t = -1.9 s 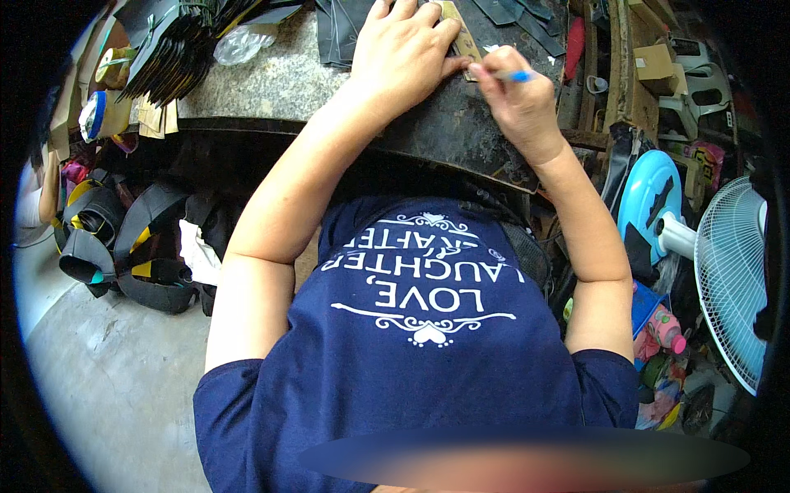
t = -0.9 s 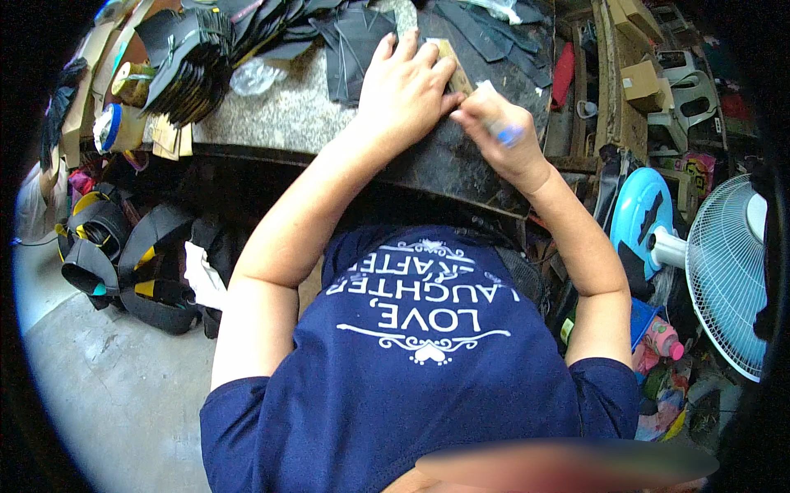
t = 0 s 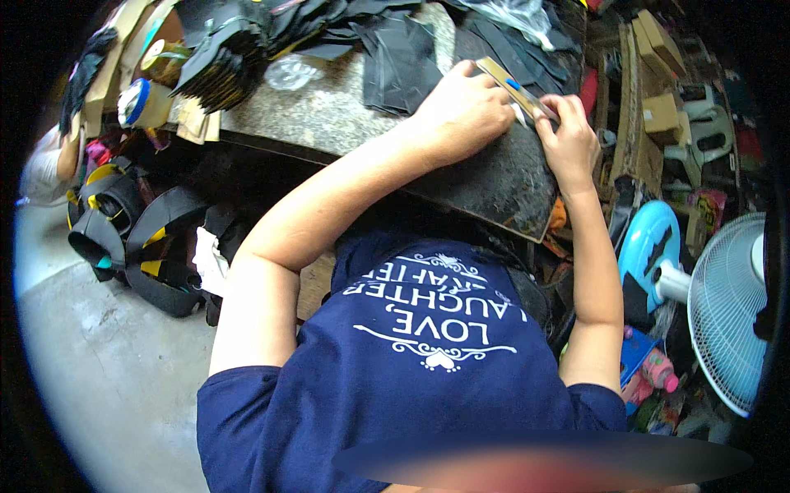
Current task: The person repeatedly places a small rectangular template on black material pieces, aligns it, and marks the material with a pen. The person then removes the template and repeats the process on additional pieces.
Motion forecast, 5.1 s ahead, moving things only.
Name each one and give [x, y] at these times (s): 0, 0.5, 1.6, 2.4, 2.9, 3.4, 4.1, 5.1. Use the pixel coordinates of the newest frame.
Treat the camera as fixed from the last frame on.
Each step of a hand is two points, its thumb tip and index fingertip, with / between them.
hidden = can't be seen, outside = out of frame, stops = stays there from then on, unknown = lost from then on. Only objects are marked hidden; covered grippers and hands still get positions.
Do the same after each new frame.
blue-capped ballpoint pen: [532, 100] [525, 102] [549, 78] [575, 113] [570, 108] [551, 103] [537, 123] [534, 83]
tan rectangular cardboard template: [511, 89] [515, 91] [521, 86] [498, 99] [497, 99] [498, 100] [497, 97] [527, 82]
black material strip: [491, 101] [409, 64] hidden hidden hidden hidden hidden hidden
left hand: [493, 120]/[495, 111] [400, 96]/[404, 64] [478, 123]/[483, 113] [487, 105]/[496, 73] [492, 106]/[495, 71] [488, 109]/[493, 76] [491, 105]/[491, 78] [479, 100]/[489, 80]
right hand: [538, 111]/[544, 105] [526, 116]/[540, 103] [539, 100]/[536, 82] [543, 92]/[538, 94] [527, 106]/[532, 109] [507, 111]/[515, 116] [494, 120]/[498, 123] [535, 105]/[547, 89]

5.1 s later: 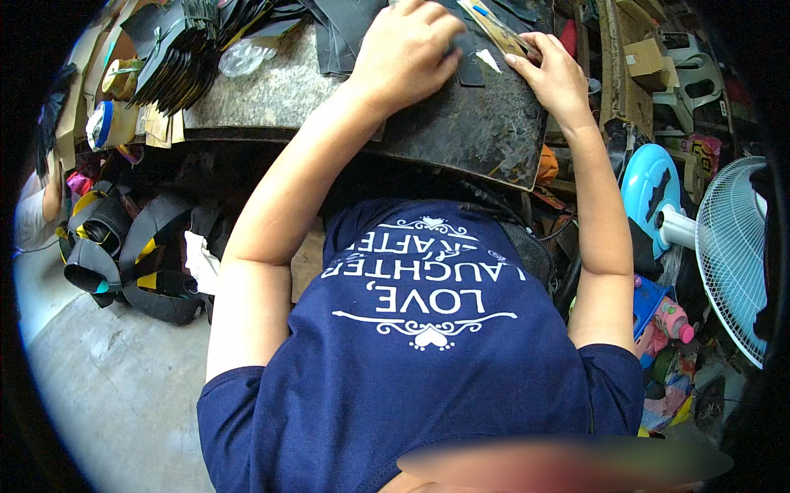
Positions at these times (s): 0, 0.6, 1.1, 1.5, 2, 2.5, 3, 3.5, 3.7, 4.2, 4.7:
blue-capped ballpoint pen: [504, 30] [520, 32] [567, 26] [558, 15] [559, 15] [539, 21] [467, 33] [547, 29] [544, 45] [539, 46] [531, 33]
tan rectangular cardboard template: [496, 30] [506, 44] [537, 26] [527, 15] [528, 14] [510, 24] [459, 38] stops
black material strip: [467, 59] outside [339, 13] stops
black material strip: hidden hidden hidden [492, 15] [463, 42] [467, 48] hidden hidden hidden hidden hidden
left hand: [446, 52]/[454, 30] outside [455, 27]/[460, 14] [466, 27]/[467, 17] [459, 21]/[452, 14] [455, 67]/[449, 36] [449, 45]/[442, 18] [461, 58]/[436, 25] stops
right hand: [508, 52]/[520, 35] [527, 55]/[529, 51] [549, 44]/[544, 42] [543, 30]/[538, 30] [546, 32]/[540, 29] [528, 41]/[525, 37] [480, 53]/[478, 40] [525, 33]/[508, 40] [523, 35]/[514, 38] [503, 45]/[502, 44] [488, 43]/[490, 44]

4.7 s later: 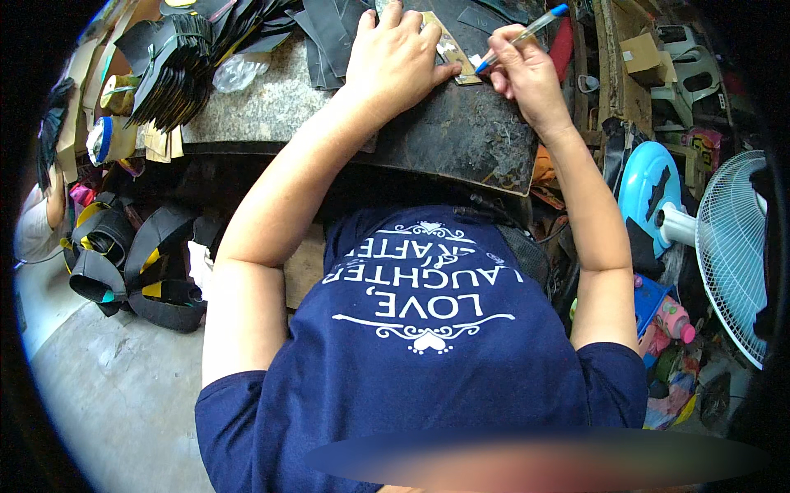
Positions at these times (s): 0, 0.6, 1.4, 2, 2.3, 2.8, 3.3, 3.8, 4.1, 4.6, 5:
blue-capped ballpoint pen: [522, 36] [513, 39] [476, 41] [514, 42] [514, 44] [499, 83] [517, 76] [545, 73] [563, 65] [484, 48] [468, 52]
tan rectangular cardboard template: [452, 48] [450, 48] [461, 46] [484, 48] [479, 50] [490, 79] [486, 81] [514, 74] [532, 49] [460, 50] [453, 46]
black material strip: hidden hidden [454, 67] [456, 55] outside [317, 32] stops
black material strip: hidden hidden hidden hidden hidden hidden [490, 16] [423, 54] [443, 54] hidden hidden
left hand: [453, 65]/[424, 30] [450, 63]/[428, 29] [442, 46]/[443, 16] [467, 69]/[466, 62] outside [453, 43]/[455, 31] [463, 37]/[473, 20] [399, 56]/[424, 32] [429, 67]/[433, 39] [432, 48]/[431, 26] [451, 54]/[442, 17]
right hand: [479, 47]/[481, 49] [472, 50]/[466, 50] [480, 56]/[489, 39] [510, 64]/[515, 54] [511, 68]/[512, 56] [507, 97]/[514, 77] [509, 100]/[519, 75] [540, 97]/[543, 90] [547, 83]/[547, 68] [486, 71]/[474, 49] [478, 69]/[472, 48]

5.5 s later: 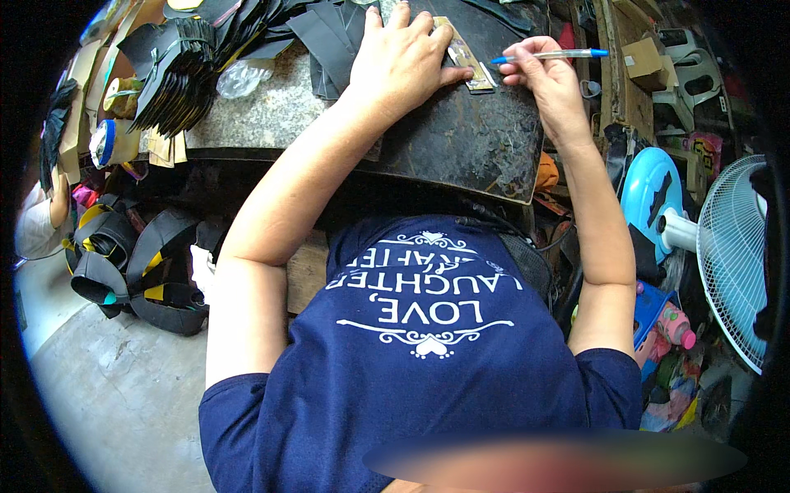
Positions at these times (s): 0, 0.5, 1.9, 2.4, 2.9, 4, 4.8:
blue-capped ballpoint pen: [551, 55] [554, 58] [518, 71] [510, 79] [528, 59] [513, 42] [570, 54]
tan rectangular cardboard template: [464, 55] [465, 59] [463, 57] [464, 57] [466, 57] [490, 42] [529, 39]
left hand: [466, 70]/[440, 23] [464, 71]/[440, 26] [462, 73]/[442, 28] [461, 74]/[442, 27] [461, 65]/[442, 23] [468, 62]/[465, 52] [472, 25]/[475, 18]
right hand: [522, 45]/[513, 52] [535, 52]/[523, 56] [484, 69]/[482, 67] [479, 71]/[481, 68] [498, 63]/[490, 65] [504, 65]/[523, 55] [546, 58]/[545, 55]

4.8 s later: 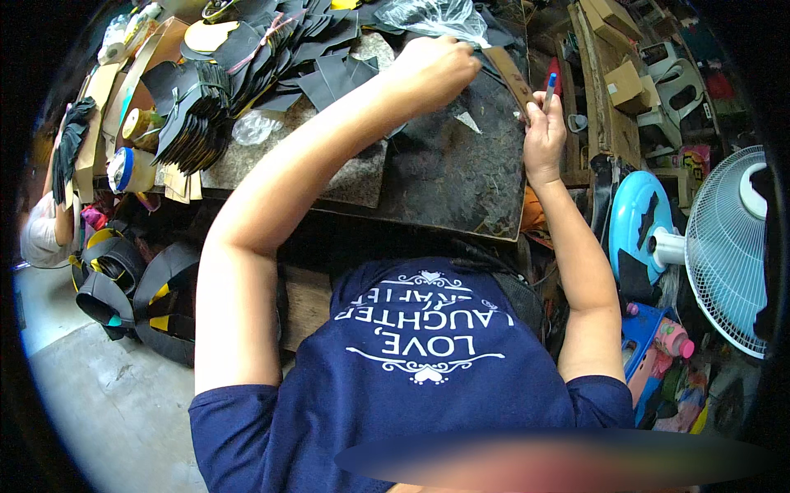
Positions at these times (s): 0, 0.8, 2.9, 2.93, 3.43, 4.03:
blue-capped ballpoint pen: [549, 94] [544, 91] [531, 95] [532, 96] [529, 98] [506, 102]
tan rectangular cardboard template: [511, 84] [512, 78] [454, 114] stops
black material strip: [475, 53] [436, 95] hidden hidden hidden hidden
left hand: [459, 76]/[462, 69] [451, 89]/[443, 63] [453, 126]/[427, 89] [450, 124]/[425, 88] [455, 124]/[424, 83] [449, 121]/[423, 81]
right hand: [527, 101]/[526, 98] [526, 100]/[528, 97] [505, 88]/[496, 94] [500, 91]/[495, 92] [509, 94]/[504, 98] [472, 110]/[474, 110]

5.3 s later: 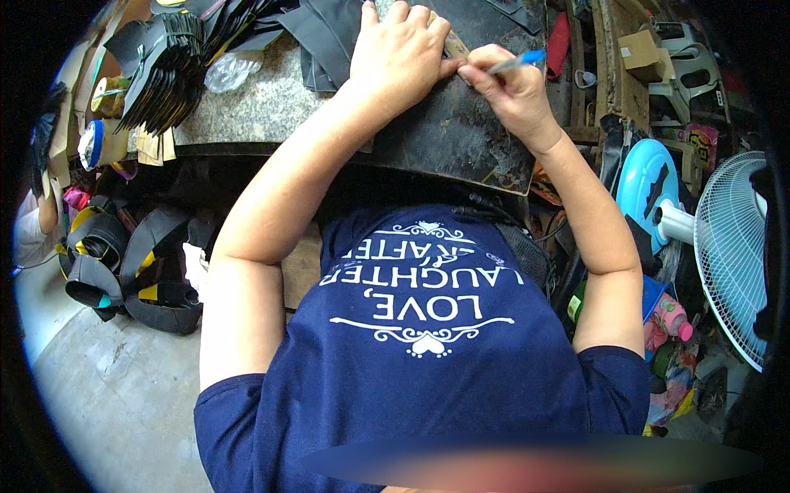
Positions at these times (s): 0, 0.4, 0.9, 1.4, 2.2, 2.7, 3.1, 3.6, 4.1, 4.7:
blue-capped ballpoint pen: [509, 65] [536, 44] [521, 48] [506, 22] [519, 34] [506, 24] outside outside [480, 45] [550, 22]
tan rectangular cardboard template: [456, 51] [459, 52] [459, 51] [462, 49] [500, 32] [470, 49] [470, 49] [470, 49] [485, 51] [518, 23]
black material strip: hidden hidden hidden hidden hidden outside outside outside [430, 53] [432, 48]
left hand: [456, 58]/[429, 23] [459, 58]/[431, 21] [456, 56]/[430, 21] [453, 51]/[431, 20] [451, 37]/[452, 15] [388, 29]/outside [397, 48]/[387, 17] [402, 50]/[381, 23] [395, 46]/[383, 21] [446, 77]/[434, 56]
right hand: [467, 69]/[470, 61] [495, 44]/[494, 49] [485, 50]/[487, 52] [498, 42]/[492, 34] [502, 61]/[517, 48] [499, 39]/[507, 30] [503, 11]/[508, 4] [506, 3]/outside [488, 60]/[497, 48] [537, 40]/[538, 28]

